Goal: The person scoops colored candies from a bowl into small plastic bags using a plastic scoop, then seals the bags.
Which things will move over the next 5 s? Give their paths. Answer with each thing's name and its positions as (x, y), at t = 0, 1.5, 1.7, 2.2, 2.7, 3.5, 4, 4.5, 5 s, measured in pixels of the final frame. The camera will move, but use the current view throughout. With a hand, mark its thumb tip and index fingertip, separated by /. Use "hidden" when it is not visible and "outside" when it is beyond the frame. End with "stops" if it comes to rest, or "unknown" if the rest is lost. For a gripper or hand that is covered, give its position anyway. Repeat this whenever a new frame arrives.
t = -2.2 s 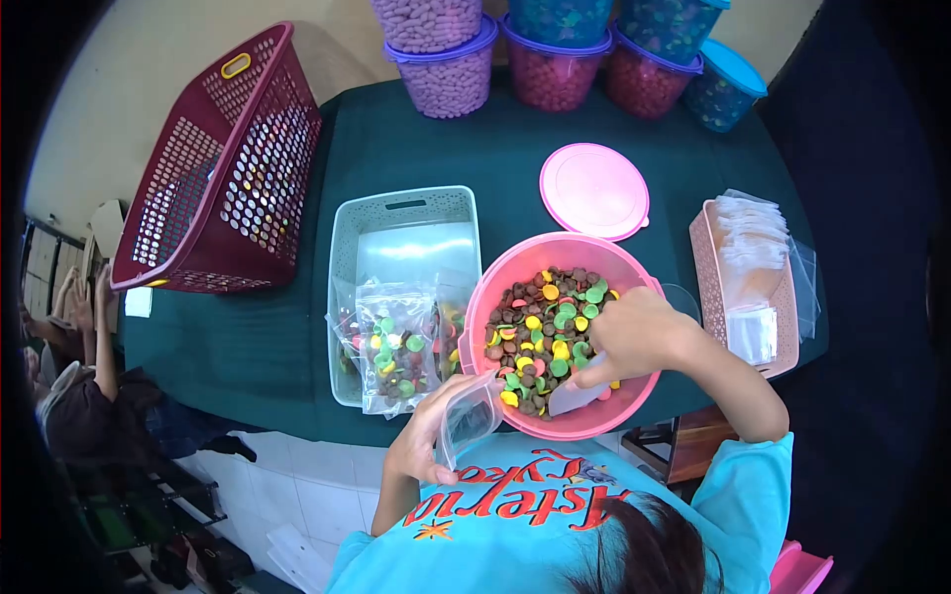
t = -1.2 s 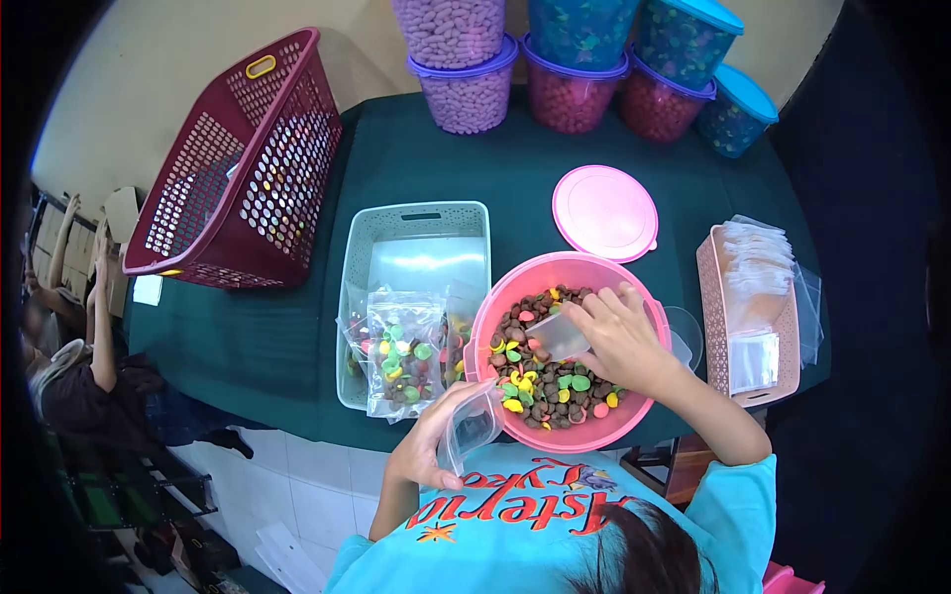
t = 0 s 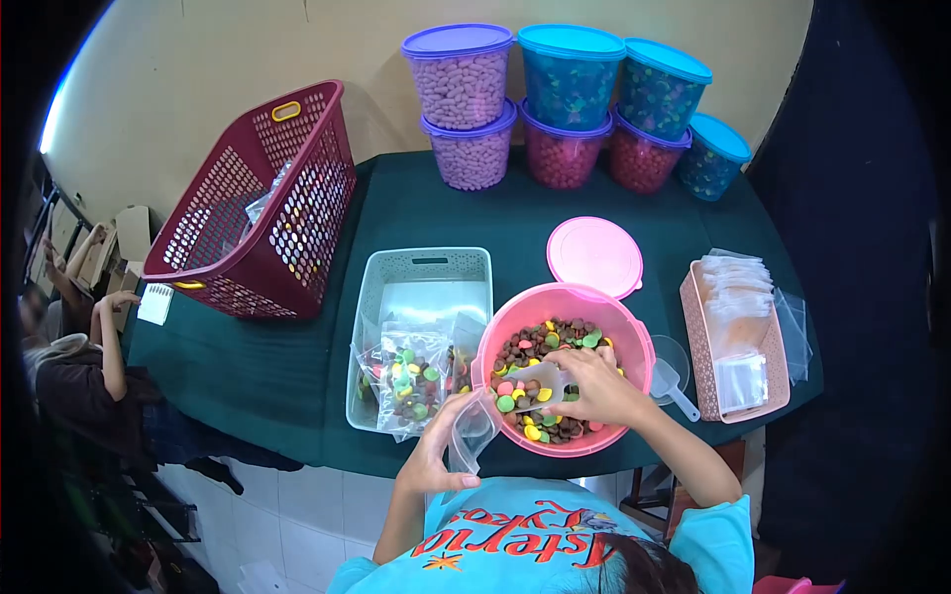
large translucent plastic scoop: (538, 385) (599, 367) (604, 337) (606, 320) (594, 334) (590, 365) stops
clear zip bag with candies: (473, 432) (535, 410) (544, 391) (549, 362) (540, 371) (506, 417) (509, 405) (491, 391) (455, 384)
left hand: (478, 483)/(477, 392) (559, 446)/(526, 361) (562, 425)/(528, 345) (567, 400)/(533, 318) (564, 408)/(526, 324) (535, 455)/(477, 361) (528, 424)/(470, 352) (516, 421)/(452, 349) (464, 437)/(439, 339)
right hand: (548, 415)/(548, 361) (624, 404)/(624, 328) (624, 365)/(626, 306) (627, 343)/(615, 288) (638, 346)/(604, 292) (673, 405)/(671, 396) (611, 395)/(617, 366) (604, 386)/(606, 365) (648, 409)/(654, 394)

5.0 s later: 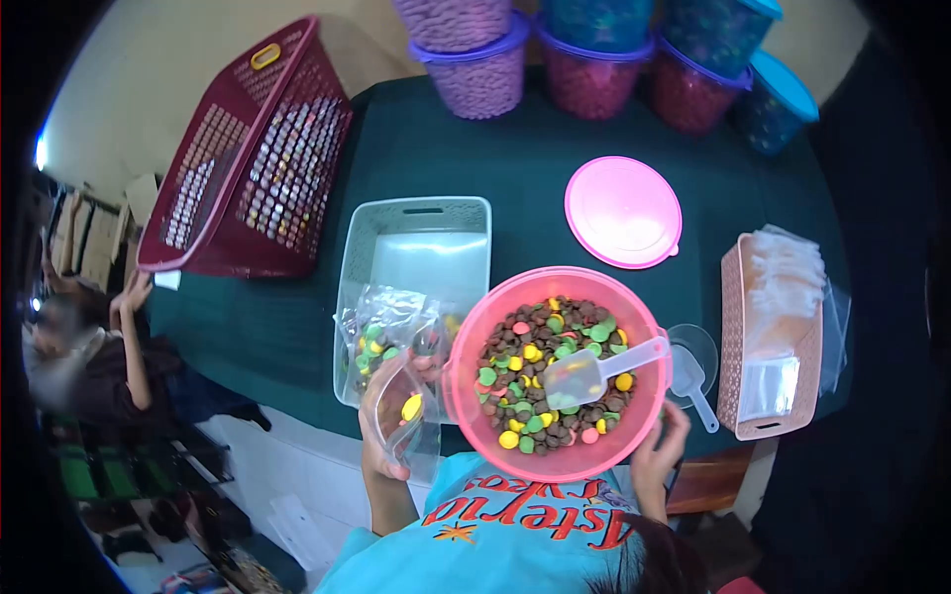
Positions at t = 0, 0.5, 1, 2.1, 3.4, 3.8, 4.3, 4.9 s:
large translucent plastic scoop: (591, 374) (584, 376) (584, 349) (562, 394) (516, 406) (533, 460) (568, 400) (582, 414)
clear zip bag with candies: (406, 414) (374, 430) (427, 468) (445, 475) (487, 443) (480, 458) (352, 457) (444, 447)
left hand: (403, 489)/(400, 345) (378, 496)/(375, 375) (422, 526)/(430, 416) (452, 528)/(449, 424) (512, 478)/(467, 395) (507, 495)/(467, 412) (267, 491)/(333, 367) (309, 455)/(432, 364)
right hand: (655, 420)/(666, 403) (589, 402)/(603, 365) (594, 354)/(594, 332) (572, 395)/(559, 378) (528, 400)/(572, 382) (535, 441)/(586, 428) (573, 384)/(587, 366) (496, 496)/(503, 467)

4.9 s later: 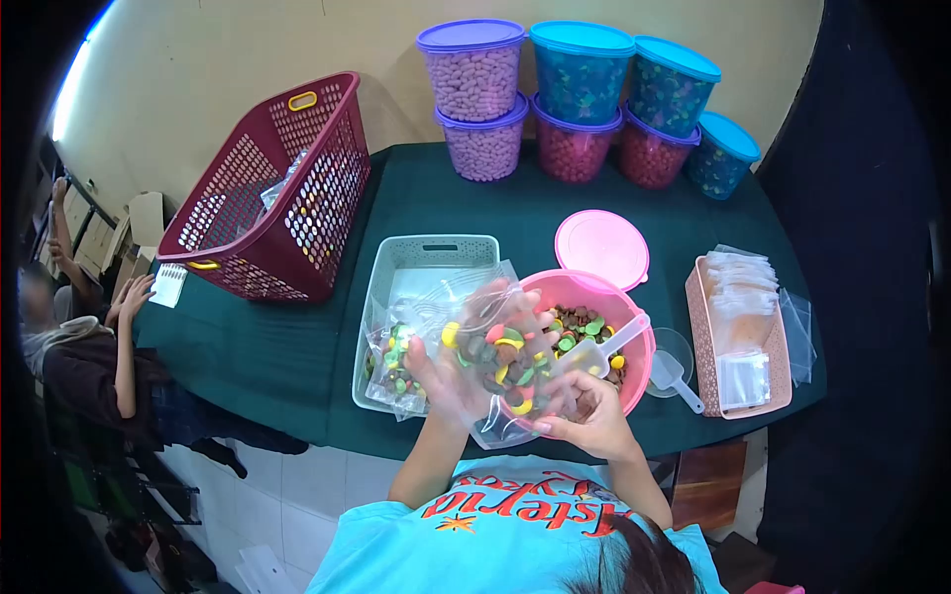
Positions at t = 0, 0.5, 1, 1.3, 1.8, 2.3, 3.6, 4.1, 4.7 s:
large translucent plastic scoop: (594, 353) (594, 353) (594, 353) (588, 363) (554, 336) (551, 347) (608, 285) (574, 325) (593, 344)
clear zip bag with candies: (504, 356) (497, 387) (485, 391) (459, 394) (439, 397) (448, 418) (518, 386) (530, 406) (505, 414)
left hand: (407, 340)/(501, 283) (388, 362)/(495, 306) (393, 346)/(496, 319) (380, 356)/(462, 339) (354, 376)/(436, 346) (377, 406)/(457, 371) (490, 343)/(554, 363) (493, 355)/(561, 361) (428, 370)/(543, 367)
right hand: (538, 423)/(540, 396) (518, 455)/(525, 419) (561, 406)/(561, 364) (605, 357)/(611, 338) (570, 328)/(572, 316) (566, 339)/(572, 329) (615, 221)/(633, 254) (571, 262)/(588, 266) (599, 300)/(611, 308)

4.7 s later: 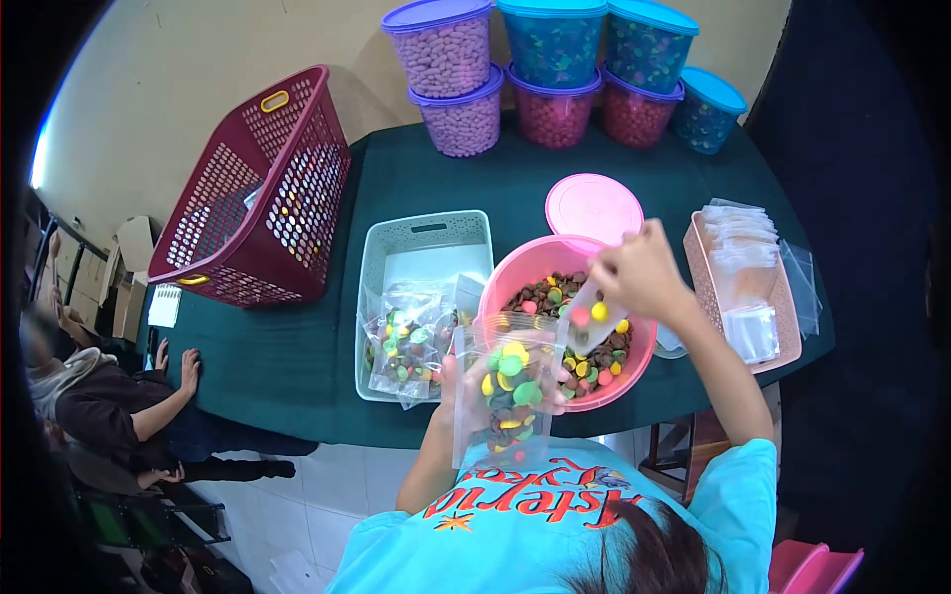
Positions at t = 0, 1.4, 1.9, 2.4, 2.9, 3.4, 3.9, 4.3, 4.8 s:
clear zip bag with candies: (508, 394) (549, 388) (561, 382) (558, 404) (548, 449) (550, 488) (504, 495) (377, 441) (378, 320)
left hand: (423, 355)/(544, 340) (510, 335)/(527, 341) (530, 334)/(535, 347) (547, 366)/(545, 365) (544, 424)/(544, 420) (531, 479)/(525, 477) (474, 496)/(471, 495) (340, 432)/(347, 423) (348, 353)/(342, 330)
right hand: (595, 264)/(610, 271) (585, 349)/(574, 367) (597, 335)/(584, 346) (572, 366)/(576, 362) (554, 420)/(554, 411) (551, 466)/(548, 460) (534, 462)/(534, 456) (407, 462)/(388, 421) (393, 327)/(409, 313)

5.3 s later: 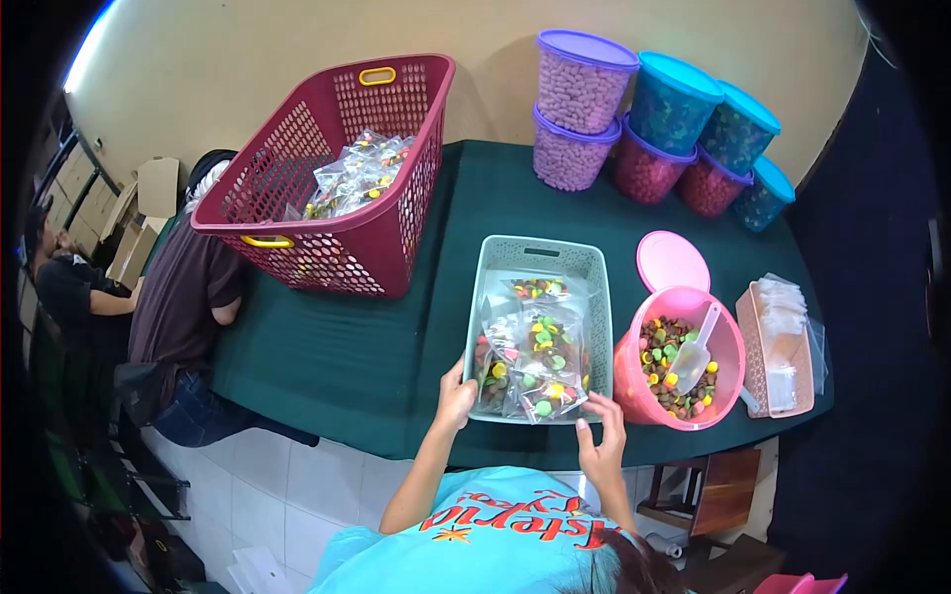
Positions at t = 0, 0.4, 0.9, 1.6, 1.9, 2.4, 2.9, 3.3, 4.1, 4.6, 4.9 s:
mint green plastic tray: (539, 328) (496, 391) (507, 401) (436, 77) (319, 83) (366, 46) (497, 323) (508, 381) (515, 367) (529, 370) (529, 370)
pile of filled candy bags: (533, 356) (490, 422) (503, 427) (445, 88) (339, 147) (349, 180) (349, 180) (349, 180) (349, 180) hidden hidden
left hand: (477, 391)/(482, 347) (422, 470)/(422, 419) (408, 478)/(408, 437) (330, 342)/(356, 337) (347, 330)/(366, 328) (351, 334)/(369, 332) (355, 366)/(388, 351) (442, 438)/(442, 408) (456, 392)/(443, 367) (635, 471)/(638, 464) (726, 491)/(726, 483)
right hand: (581, 424)/(588, 407) (585, 461)/(597, 428) (599, 446)/(587, 420) (467, 18)/(452, 43) (301, 125)/(304, 72) (325, 61)/outside (589, 394)/(575, 369) (582, 412)/(574, 395) (604, 443)/(606, 430) (672, 492)/(673, 483) (722, 503)/(724, 493)

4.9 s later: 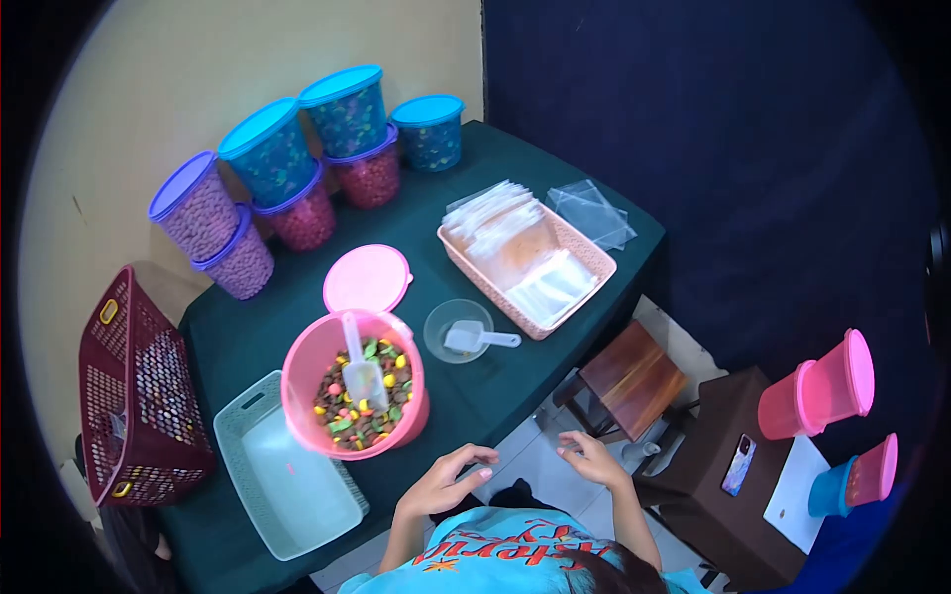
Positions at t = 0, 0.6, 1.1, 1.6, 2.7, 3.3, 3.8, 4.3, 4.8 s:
empty clear zip bag: hidden (555, 260) (561, 258) (550, 273) (423, 429) (370, 480) (333, 474) (301, 457) (281, 452)
left hand: (490, 474)/(497, 459) (546, 312)/(553, 301) (537, 302)/(533, 272) (523, 276)/(506, 258) (466, 457)/(448, 436) (431, 512)/(416, 541) (395, 491)/(387, 521) (320, 499)/(358, 436) (302, 478)/(327, 450)
right hand: (559, 451)/(561, 435) (582, 317)/(579, 305) (576, 276)/(571, 268) (562, 250)/(555, 247) (459, 453)/(430, 417) (424, 515)/(401, 502) (382, 481)/(366, 479) (377, 486)/(362, 487) (325, 501)/(313, 495)

